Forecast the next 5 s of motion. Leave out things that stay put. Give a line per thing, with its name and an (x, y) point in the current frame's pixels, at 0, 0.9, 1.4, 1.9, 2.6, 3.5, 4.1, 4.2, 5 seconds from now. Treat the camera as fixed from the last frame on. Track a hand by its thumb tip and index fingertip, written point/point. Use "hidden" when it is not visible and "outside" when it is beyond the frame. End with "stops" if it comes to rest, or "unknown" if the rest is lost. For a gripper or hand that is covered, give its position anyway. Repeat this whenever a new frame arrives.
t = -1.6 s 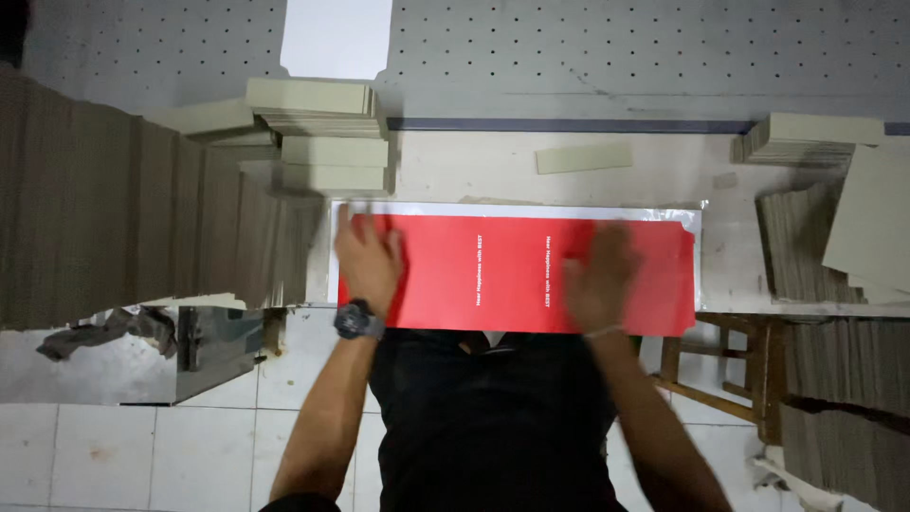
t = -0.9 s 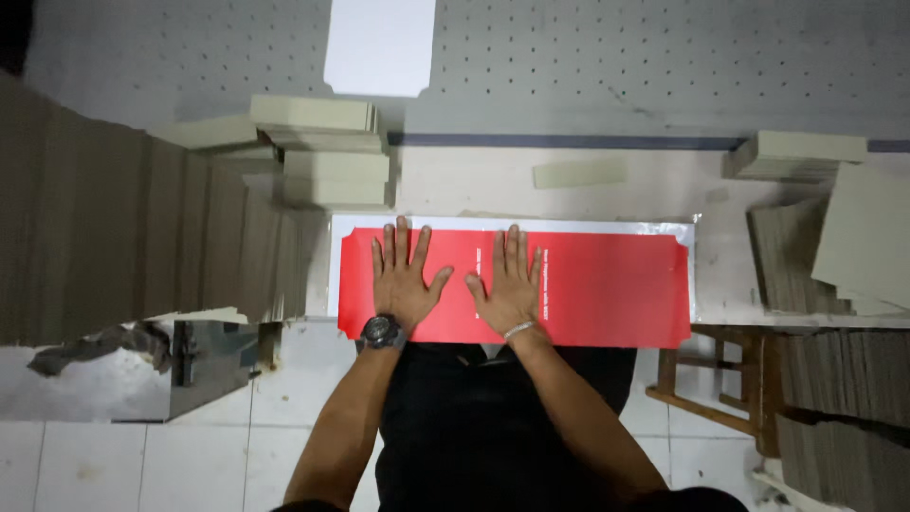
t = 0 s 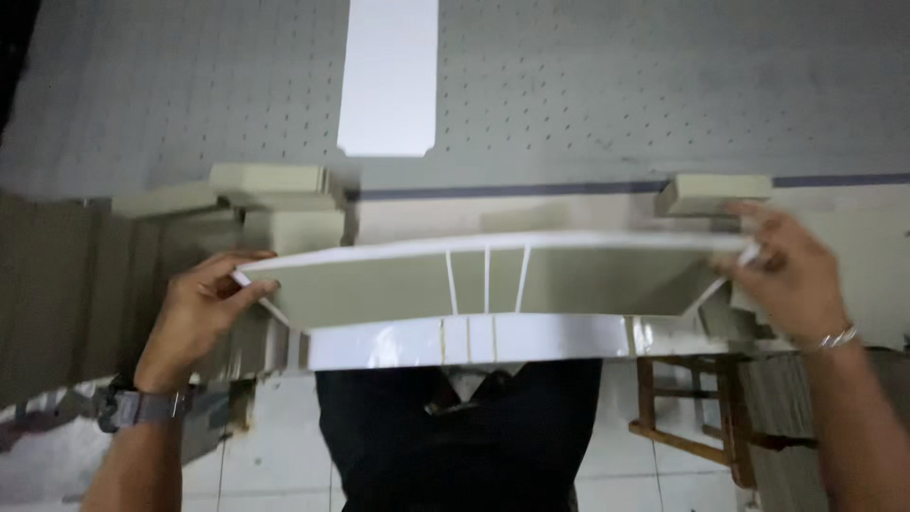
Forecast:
red cover sheet with grey boards attached: (491, 277) (698, 86) stops
narrow grey cardboard strip: hidden hidden (521, 209) (497, 270) (463, 322) (460, 319) (460, 303) stops
narrow grey cardboard strip: hidden hidden (532, 206) (507, 280) (495, 331) (486, 322) (487, 303) stops
left hand: (273, 286)/(280, 267) (510, 229)/(499, 193) (507, 227)/(496, 203) (483, 269)/(484, 226) (460, 332)/(452, 340) (464, 367)/(461, 304) (541, 335)/(537, 278) (587, 327)/(593, 276) (751, 322)/(781, 289)
right hand: (713, 260)/(732, 246) (759, 191)/(772, 167) (601, 254)/(603, 240) (518, 285)/(521, 284) (497, 341)/(496, 359) (480, 328)/(480, 294) (620, 321)/(641, 291) (723, 335)/(783, 304) outside

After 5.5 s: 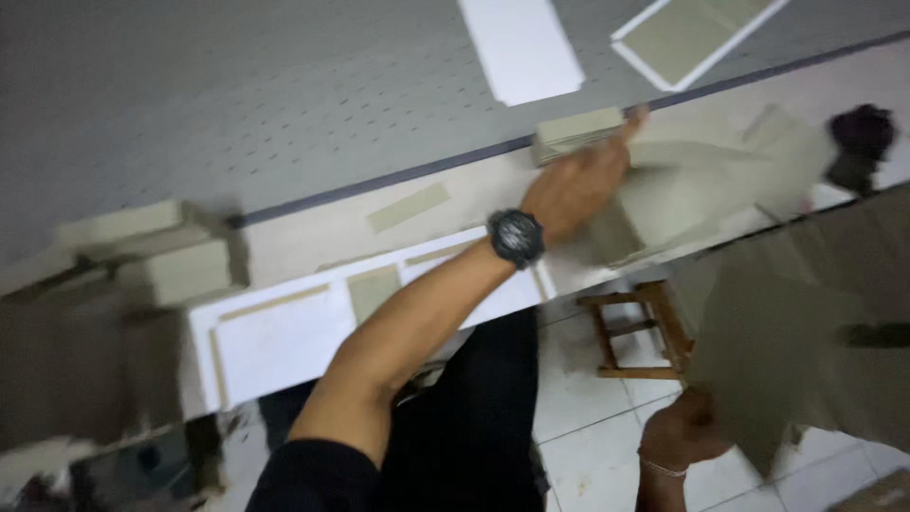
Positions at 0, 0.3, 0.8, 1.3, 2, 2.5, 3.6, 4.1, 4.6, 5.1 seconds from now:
large grey cardboard panel: (768, 356) (503, 319) (489, 287) (480, 288) stops
large grey cardboard panel: (680, 192) (398, 125) (284, 351) (300, 356) (316, 347) (314, 342) (289, 352) (296, 347) stops
left hand: (620, 159)/(637, 118) (348, 218)/(335, 184) (304, 394)/(298, 384) (320, 374)/(318, 376) (307, 374)/(325, 377) (341, 374)/(369, 379) (287, 398)/(311, 354) (300, 385)/(312, 349) (334, 338)/(324, 304) (381, 324)/(379, 290)
right hand: (707, 386)/(728, 391) (532, 345)/(506, 337) (497, 329)/(484, 318) (436, 331)/(413, 305) (333, 344)/(335, 305) (334, 338)/(335, 302) (334, 347)/(331, 309) (335, 341)/(334, 303) (449, 292)/(474, 258) (451, 287)/(447, 272)

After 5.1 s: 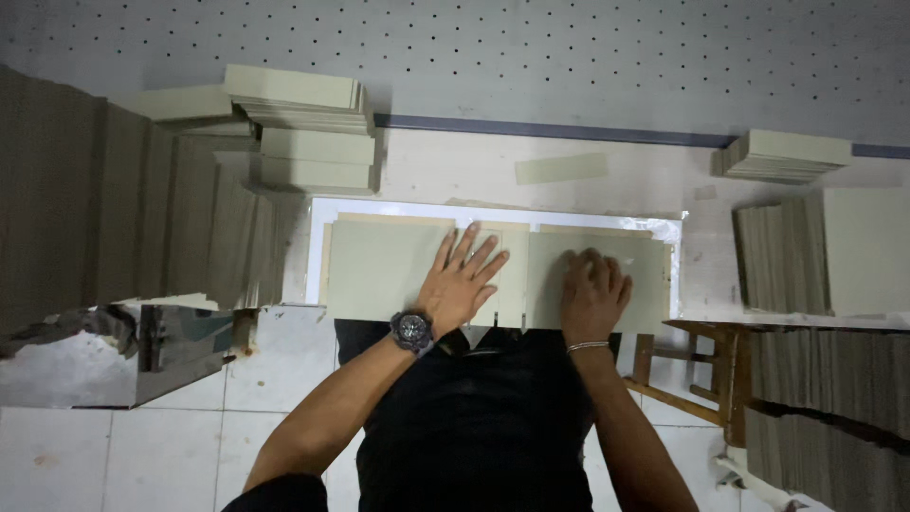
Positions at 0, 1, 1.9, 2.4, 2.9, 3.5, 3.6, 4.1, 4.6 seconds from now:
left hand: (498, 287)/(510, 252) (440, 272)/(425, 235) (439, 270)/(452, 245) (437, 269)/(452, 242) (433, 268)/(445, 245) (454, 269)/(443, 247) (461, 273)/(443, 247) (459, 270)/(470, 255) (422, 255)/(416, 233)
right hand: (573, 272)/(576, 256) (565, 288)/(569, 263) (509, 288)/(510, 265) (507, 289)/(508, 266) (515, 283)/(517, 257) (540, 297)/(559, 271) (540, 293)/(549, 268) (537, 294)/(525, 267) (556, 294)/(560, 279)

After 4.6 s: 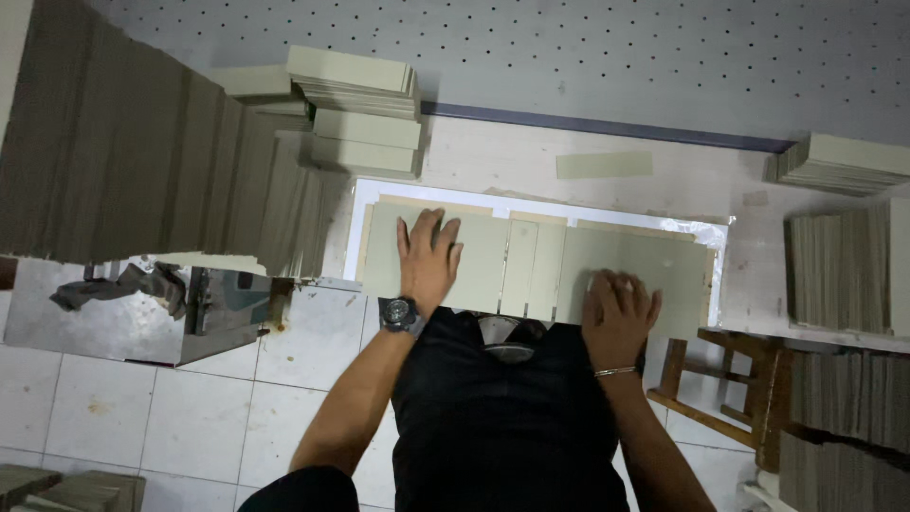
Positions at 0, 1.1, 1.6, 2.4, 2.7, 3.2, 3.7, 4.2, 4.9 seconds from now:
small stack of grey cardboard strips: (846, 165) (846, 165) (846, 165) (838, 162) (841, 166) (841, 164) (830, 162) (742, 150) (676, 144)
right hand: (592, 289)/(598, 275) (588, 289)/(581, 273) (618, 262)/(633, 248) (806, 198)/(818, 139) (792, 194)/(804, 156) (790, 187)/(797, 154) (776, 182)/(787, 154) (692, 169)/(699, 127) (620, 184)/(630, 90)

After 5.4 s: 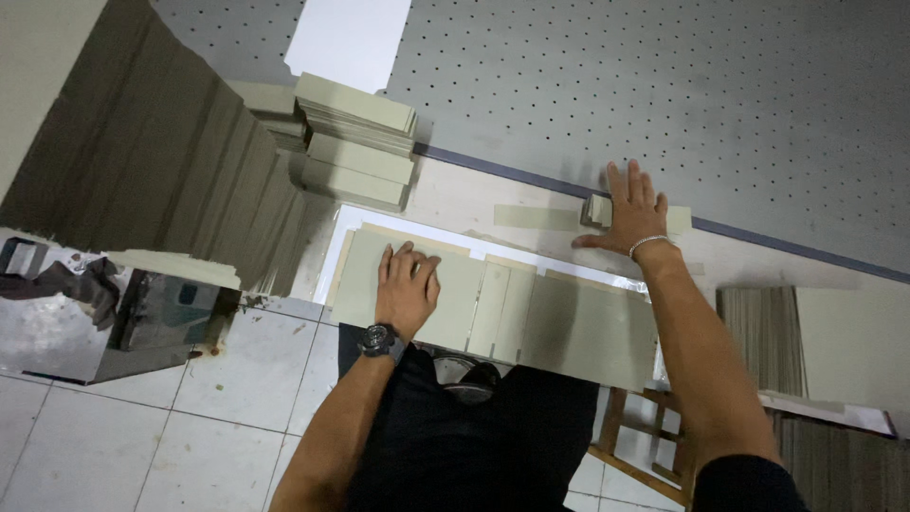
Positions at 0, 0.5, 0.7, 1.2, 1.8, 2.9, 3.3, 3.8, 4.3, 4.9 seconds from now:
red cover sheet with white back: (351, 34) (351, 34) (351, 34) (351, 34) outside (436, 11) (476, 225) (710, 286) (582, 304) (506, 313)
left hand: (432, 273)/(437, 261) (434, 272)/(438, 259) (432, 275)/(437, 260) (428, 272)/(436, 256) (426, 277)/(434, 256) (427, 275)/(429, 261) (482, 244)/(470, 172) (494, 220)/(506, 188) (394, 227)/(377, 217) (367, 247)/(344, 240)
right hand: (575, 244)/(611, 166) (518, 190)/(531, 143) (461, 177)/(463, 136) (416, 127)/(409, 86) (420, 138)/(403, 95) (501, 170)/(494, 136) (619, 285)/(626, 246) unknown

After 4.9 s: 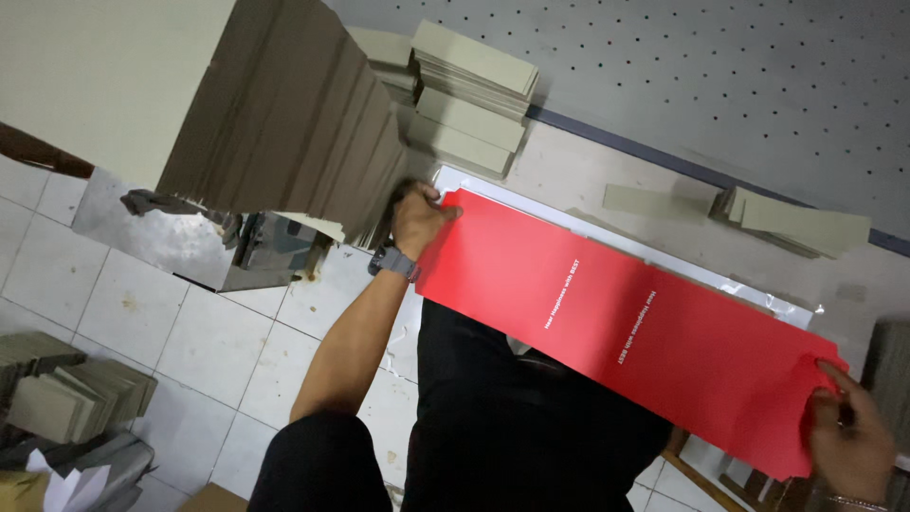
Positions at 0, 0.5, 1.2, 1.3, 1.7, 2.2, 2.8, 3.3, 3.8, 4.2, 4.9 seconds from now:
left hand: (458, 212)/(437, 201) (456, 213)/(438, 202) (455, 212)/(444, 208) (457, 212)/(441, 212) (458, 214)/(435, 202) (458, 214)/(436, 205) (455, 208)/(434, 183) (519, 234)/(509, 197) (520, 237)/(510, 197) (517, 238)/(511, 198) (475, 329)/(486, 263)
right hand: (825, 397)/(826, 367) (817, 393)/(817, 365) (807, 392)/(805, 356) (797, 380)/(792, 348) (775, 364)/(782, 342) (769, 359)/(772, 334) (670, 304)/(709, 286) (519, 264)/(551, 233) (715, 321)/(772, 304) (555, 273)/(594, 244) (639, 391)/(713, 345)

